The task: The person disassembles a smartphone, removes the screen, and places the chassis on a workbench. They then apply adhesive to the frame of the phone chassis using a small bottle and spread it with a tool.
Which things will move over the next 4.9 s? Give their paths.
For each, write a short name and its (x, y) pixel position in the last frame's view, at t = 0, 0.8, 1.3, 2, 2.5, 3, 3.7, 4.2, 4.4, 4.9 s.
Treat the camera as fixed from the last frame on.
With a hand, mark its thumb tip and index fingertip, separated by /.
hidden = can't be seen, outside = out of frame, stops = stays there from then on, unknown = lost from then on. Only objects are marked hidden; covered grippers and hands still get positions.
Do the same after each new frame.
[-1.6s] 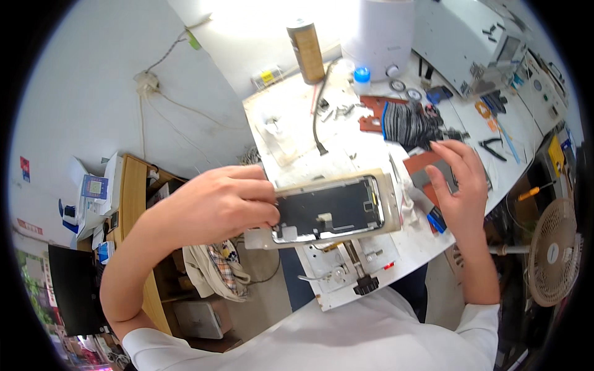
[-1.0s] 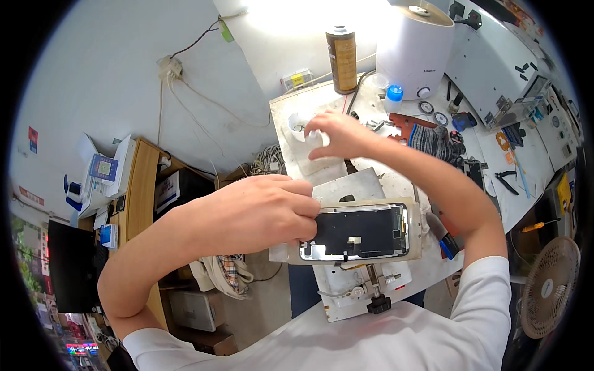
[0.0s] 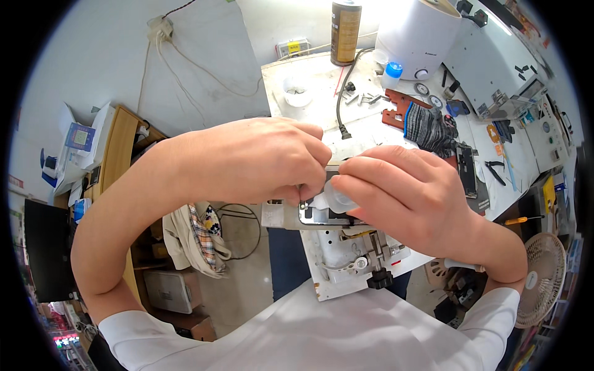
small translucent squeeze bottle with needle tip: (340, 195) (345, 194) (347, 195) (341, 195) (424, 172) (530, 216) (194, 242) (214, 200) (212, 209) (200, 233)
metal pry blade with blue handle: (431, 218) (431, 218) (431, 218) (431, 218) (431, 218) (431, 218) (399, 208) (347, 194) (337, 193) (337, 197)
left hand: (295, 202)/(295, 191) (294, 200)/(296, 192) (290, 208)/(295, 194) (291, 205)/(297, 194) (287, 205)/(295, 197) (440, 217)/(483, 134) (226, 225)/(204, 206) (257, 192)/(236, 177) (255, 201)/(231, 185) (236, 230)/(211, 211)
right hand: (367, 200)/(353, 179) (369, 202)/(360, 179) (368, 202)/(356, 183) (364, 216)/(346, 183) (406, 190)/(406, 144) (447, 199)/(462, 130) (471, 192)/(470, 170) (370, 209)/(346, 194) (355, 205)/(330, 197) (360, 210)/(334, 199)

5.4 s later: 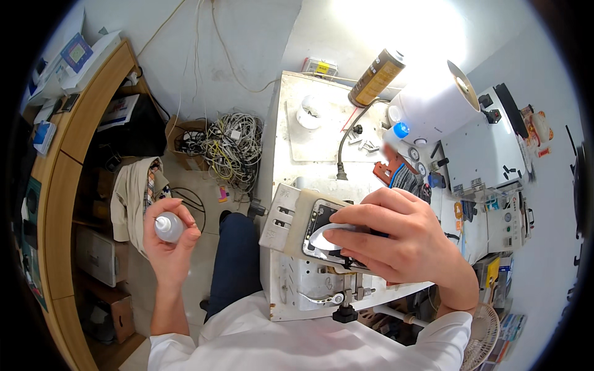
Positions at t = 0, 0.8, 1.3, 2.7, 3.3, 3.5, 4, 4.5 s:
small translucent squeeze bottle with needle tip: (169, 227) (212, 269) (258, 293) (181, 234) (202, 236) (212, 248) (254, 250) (267, 243)
metal pry blade with blue handle: (332, 235) (331, 242) (314, 268) (334, 235) (333, 235) (336, 233) (323, 240) (329, 241)
left hand: (200, 231)/(176, 200) (254, 258)/(229, 250) (298, 271)/(280, 270) (219, 231)/(192, 208) (225, 254)/(189, 208) (233, 266)/(203, 225) (252, 264)/(268, 235) (250, 254)/(284, 230)
right hand: (353, 250)/(338, 236) (350, 256)/(338, 233) (338, 275)/(326, 255) (354, 252)/(337, 239) (346, 253)/(327, 242) (345, 256)/(332, 243) (339, 253)/(329, 240) (340, 247)/(322, 227)

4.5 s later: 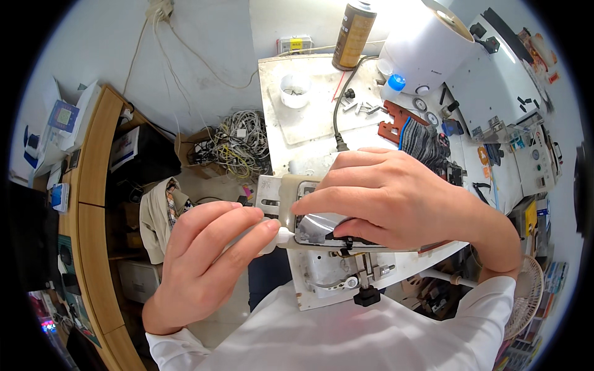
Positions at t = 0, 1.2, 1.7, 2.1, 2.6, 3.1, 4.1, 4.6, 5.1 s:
small translucent squeeze bottle with needle tip: (260, 239) (245, 241) (247, 245) (247, 244) (245, 239) (240, 241) (247, 250) (258, 245) (265, 243)
metal pry blade with blue handle: (318, 226) (313, 216) (314, 217) (330, 210) (327, 210) (318, 214) (312, 223) (307, 234) (309, 235)
left hand: (250, 252)/(269, 223) (249, 254)/(251, 224) (254, 260)/(252, 231) (253, 258)/(251, 230) (249, 252)/(251, 224) (246, 253)/(244, 228) (257, 264)/(245, 235) (254, 258)/(264, 231) (258, 257)/(272, 229)
right hand: (339, 229)/(309, 212) (323, 230)/(324, 205) (321, 225)/(324, 207) (314, 220)/(322, 208) (314, 223)/(319, 214) (315, 224)/(320, 213) (319, 228)/(328, 217) (315, 230)/(321, 219) (317, 232)/(323, 219)

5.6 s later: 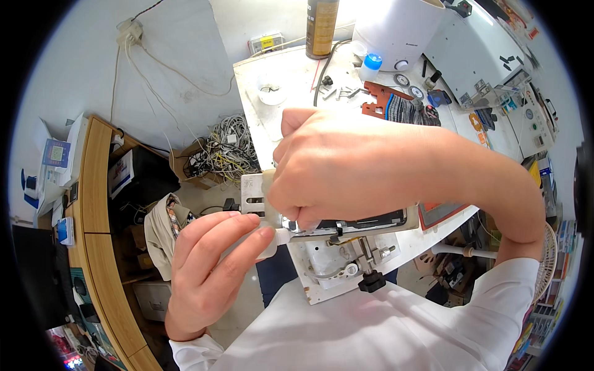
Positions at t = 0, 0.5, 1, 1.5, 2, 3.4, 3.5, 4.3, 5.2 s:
small translucent squeeze bottle with needle tip: (262, 241) (266, 239) (275, 239) (275, 238) (280, 237) (196, 219) (196, 218) (199, 217) (247, 197)
metal pry blade with blue handle: (297, 225) (303, 225) (305, 224) (314, 229) hidden (310, 186) (309, 185) (308, 190) (301, 190)
left hand: (255, 254)/(266, 229) (259, 253)/(269, 226) (266, 252)/(279, 224) (267, 250)/(281, 226) (272, 251)/(286, 228) (217, 235)/(184, 200) (216, 234)/(184, 200) (222, 234)/(189, 201) (243, 215)/(248, 180)
right hand: (307, 219)/(323, 204) (315, 216)/(332, 200) (325, 218)/(338, 200) (328, 220)/(329, 213) (327, 226)/(339, 207) (339, 212)/(312, 183) (338, 212)/(312, 184) (327, 213)/(314, 189) (331, 204)/(327, 183)

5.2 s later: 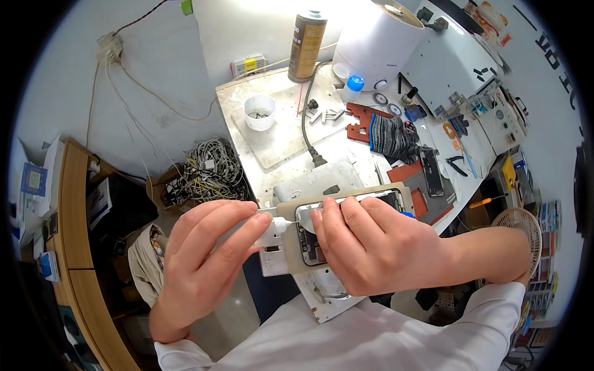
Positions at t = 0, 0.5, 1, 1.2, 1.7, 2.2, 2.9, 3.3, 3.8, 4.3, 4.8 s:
small translucent squeeze bottle with needle tip: (260, 231) (257, 227) (253, 222) (253, 224) (253, 229) (260, 221) (254, 211) (247, 204) (252, 207) (282, 213) (287, 211)
metal pry blade with blue handle: (311, 219) (311, 220) (310, 220) (311, 221) (313, 222) (314, 225) (324, 222) (322, 224) (329, 222) (335, 220) (339, 219)
right hand: (340, 229)/(335, 210) (342, 228)/(333, 210) (344, 231)/(335, 213) (345, 235)/(334, 216) (345, 240)/(332, 222) (333, 243)/(333, 228) (346, 245)/(341, 224) (339, 242)/(337, 222) (350, 247)/(345, 224) (356, 240)/(360, 228) (355, 244)/(359, 229)

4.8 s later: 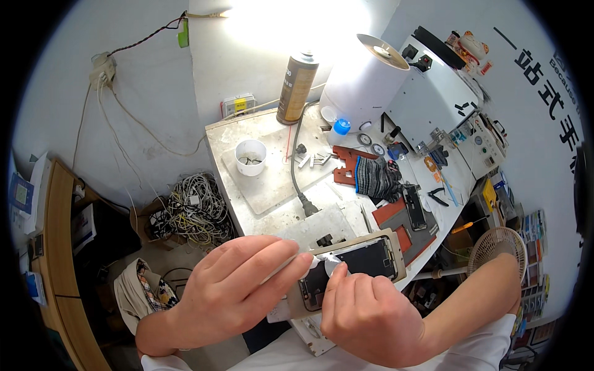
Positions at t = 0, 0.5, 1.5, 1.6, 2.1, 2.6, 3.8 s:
small translucent squeeze bottle with needle tip: (288, 263) (297, 261) (308, 261) (309, 260) hidden hidden hidden
metal pry blade with blue handle: (334, 266) (339, 260) (339, 264) (339, 264) (343, 264) (347, 263) (353, 261)
left hand: (274, 285)/(301, 257) (278, 284)/(306, 255) (288, 283)/(313, 256) (289, 283)/(314, 256) (302, 277)/(320, 256) (309, 277)/(329, 256) (312, 274)/(337, 248)
right hand: (350, 287)/(353, 274) (358, 282)/(359, 268) (356, 283)/(354, 263) (357, 282)/(356, 262) (361, 282)/(359, 262) (366, 280)/(363, 261) (373, 278)/(371, 260)

